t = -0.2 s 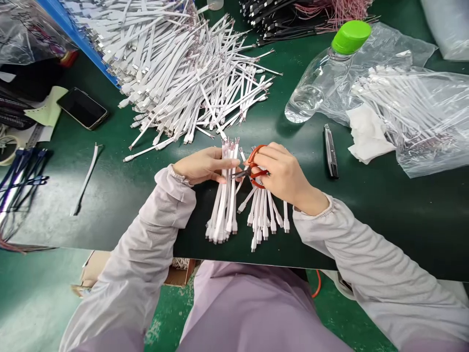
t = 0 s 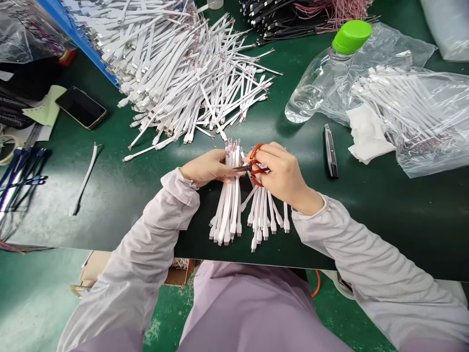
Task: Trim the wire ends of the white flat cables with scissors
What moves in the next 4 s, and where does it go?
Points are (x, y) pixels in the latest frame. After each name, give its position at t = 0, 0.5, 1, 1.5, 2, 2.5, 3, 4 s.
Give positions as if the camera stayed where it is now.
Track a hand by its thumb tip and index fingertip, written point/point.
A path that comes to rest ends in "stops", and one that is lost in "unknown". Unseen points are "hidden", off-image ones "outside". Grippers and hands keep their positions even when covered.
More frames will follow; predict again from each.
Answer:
orange-handled scissors: (252, 167) (260, 177) (280, 149) (281, 151) (281, 151) (278, 151) (278, 166) (285, 150)
left hand: (250, 173)/(246, 170) (243, 160)/(239, 161) (254, 167)/(255, 166) (254, 166)/(255, 165) (254, 161)/(255, 163) (253, 160)/(253, 158) (253, 157)/(251, 157) (257, 162)/(255, 159)
right hand: (256, 162)/(246, 167) (247, 177)/(255, 183) (258, 150)/(258, 156) (260, 150)/(255, 154) (260, 151)/(261, 160) (260, 157)/(263, 151) (277, 169)/(291, 173) (272, 151)/(263, 145)

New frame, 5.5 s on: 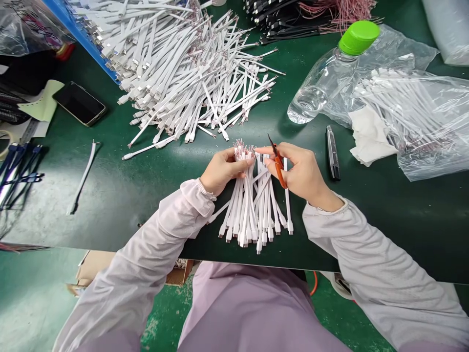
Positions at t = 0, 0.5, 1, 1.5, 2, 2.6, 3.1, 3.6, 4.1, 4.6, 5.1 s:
orange-handled scissors: (278, 161) (276, 160) (281, 157) (277, 160) (281, 160) (281, 157) (276, 161) (284, 159) (284, 158) (275, 151) (273, 152)
left hand: (256, 161)/(255, 154) (258, 159)/(254, 156) (259, 160)/(256, 158) (256, 163)/(253, 157) (262, 164)/(256, 163) (255, 163)/(252, 161) (256, 159)/(251, 160) (257, 159)/(251, 161) (257, 156)/(255, 157) (252, 152)/(251, 152) (252, 154)/(253, 144)
right hand: (267, 162)/(257, 158) (266, 158)/(258, 157) (269, 156)/(261, 152) (266, 159)/(258, 156) (269, 160)/(261, 156) (269, 157)/(265, 155) (263, 161)/(259, 154) (268, 156)/(263, 152) (270, 153)/(263, 145) (283, 153)/(275, 146) (284, 152)/(274, 145)

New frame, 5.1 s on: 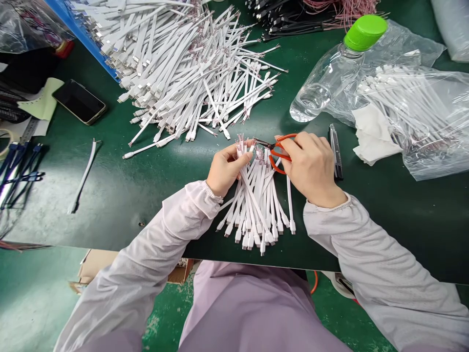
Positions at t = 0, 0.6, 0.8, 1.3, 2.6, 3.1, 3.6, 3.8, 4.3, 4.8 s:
orange-handled scissors: (276, 151) (276, 150) (277, 150) (274, 151) (285, 161) (286, 161) (285, 160) (284, 160) (284, 160) (287, 153)
left hand: (254, 153)/(255, 143) (254, 153)/(255, 144) (253, 153)/(255, 143) (252, 153)/(254, 143) (263, 151)/(257, 151) (267, 152)/(261, 155) (267, 153)/(261, 154) (266, 151)/(260, 154) (266, 152)/(261, 154) (265, 156)/(255, 160)
right hand: (287, 150)/(276, 143) (285, 151)/(277, 142) (286, 152)/(278, 145) (285, 150)/(276, 141) (288, 164)/(287, 170) (289, 166)/(287, 171) (289, 165)/(283, 168) (288, 165)/(282, 167) (288, 162)/(291, 171) (276, 156)/(265, 142)

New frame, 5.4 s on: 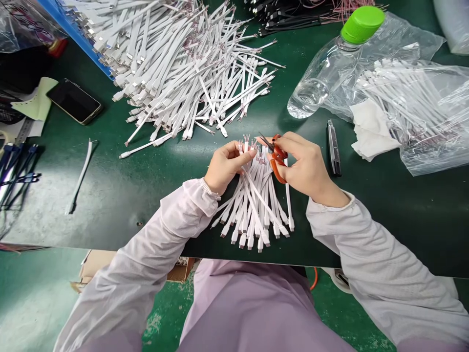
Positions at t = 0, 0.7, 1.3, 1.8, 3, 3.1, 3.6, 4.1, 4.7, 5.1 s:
orange-handled scissors: (275, 155) (277, 153) (276, 151) (275, 154) (287, 152) (281, 169) (278, 175) (284, 166) (290, 149) (293, 148)
left hand: (260, 151)/(247, 156) (263, 151)/(249, 160) (266, 152)/(261, 158) (261, 149)/(252, 154) (263, 154)/(254, 156) (262, 154)/(252, 156) (261, 155)/(252, 156) (263, 155)/(256, 156) (265, 153)/(257, 158) (265, 155)/(257, 160)
right hand: (272, 156)/(259, 151) (270, 154)/(260, 148) (268, 152)/(258, 140) (268, 153)/(258, 146) (268, 164)/(272, 162) (262, 178)/(275, 183) (264, 184)/(277, 193) (270, 174)/(279, 179) (291, 157)/(308, 155) (299, 154)/(309, 153)

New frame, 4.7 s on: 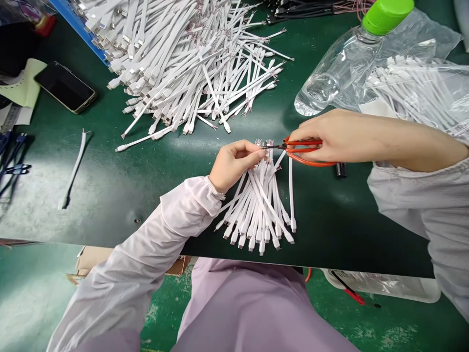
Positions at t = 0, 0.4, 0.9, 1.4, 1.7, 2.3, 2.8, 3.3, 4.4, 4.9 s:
orange-handled scissors: (297, 149) (299, 147) (300, 146) (295, 152) (252, 183) (251, 186) (256, 181) (287, 154) (240, 182) (241, 183)
bundle of white flat cables: (259, 198) (257, 198) (259, 197) (256, 198) (251, 208) (252, 210) (263, 211) (281, 195) (270, 211) (271, 214)
left hand: (271, 152)/(262, 157) (271, 154)/(262, 159) (272, 155)/(262, 160) (255, 135)/(254, 141) (206, 108)/(217, 119) (233, 133)/(223, 135) (231, 156)/(229, 156) (262, 152)/(253, 162) (164, 80)/(168, 70) (139, 29)/(140, 27)
right hand: (297, 156)/(315, 155) (305, 154)/(316, 153) (311, 148)/(319, 149) (278, 154)/(285, 161) (254, 182)/(244, 183) (258, 181)/(256, 186) (261, 176)/(262, 185) (280, 150)/(274, 122) (245, 179)/(241, 184) (246, 180)/(247, 185)

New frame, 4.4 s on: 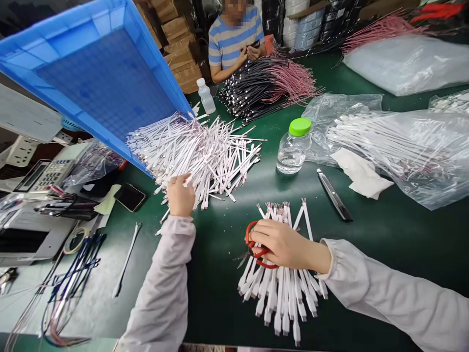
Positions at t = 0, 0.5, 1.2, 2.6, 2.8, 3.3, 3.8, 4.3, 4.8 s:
orange-handled scissors: (254, 246) (257, 246) (257, 246) (259, 245) (261, 246) (285, 213) (288, 205) (279, 209) (282, 206)
bundle of white flat cables: (282, 277) (287, 279) (290, 280) (291, 278) (290, 278) (293, 268) stops
thick bundle of white flat cables: hidden hidden (197, 170) (180, 176) (174, 177) (245, 251) (250, 258) (248, 256) (248, 255)
left hand: (189, 183)/(191, 176) (176, 170)/(177, 168) (220, 179)/(202, 159) (176, 156)/(178, 156) (174, 159)/(177, 160) (264, 220)/(262, 216) (263, 218)/(259, 219) (257, 215)/(256, 219) (258, 214)/(258, 219)
right hand: (258, 244)/(256, 249) (260, 243)/(262, 248) (260, 244)/(259, 246) (262, 242)/(261, 247) (267, 241)/(268, 250) (273, 209)/(274, 213) (279, 204)/(285, 212) (281, 207)/(278, 207) (282, 204)/(276, 205)

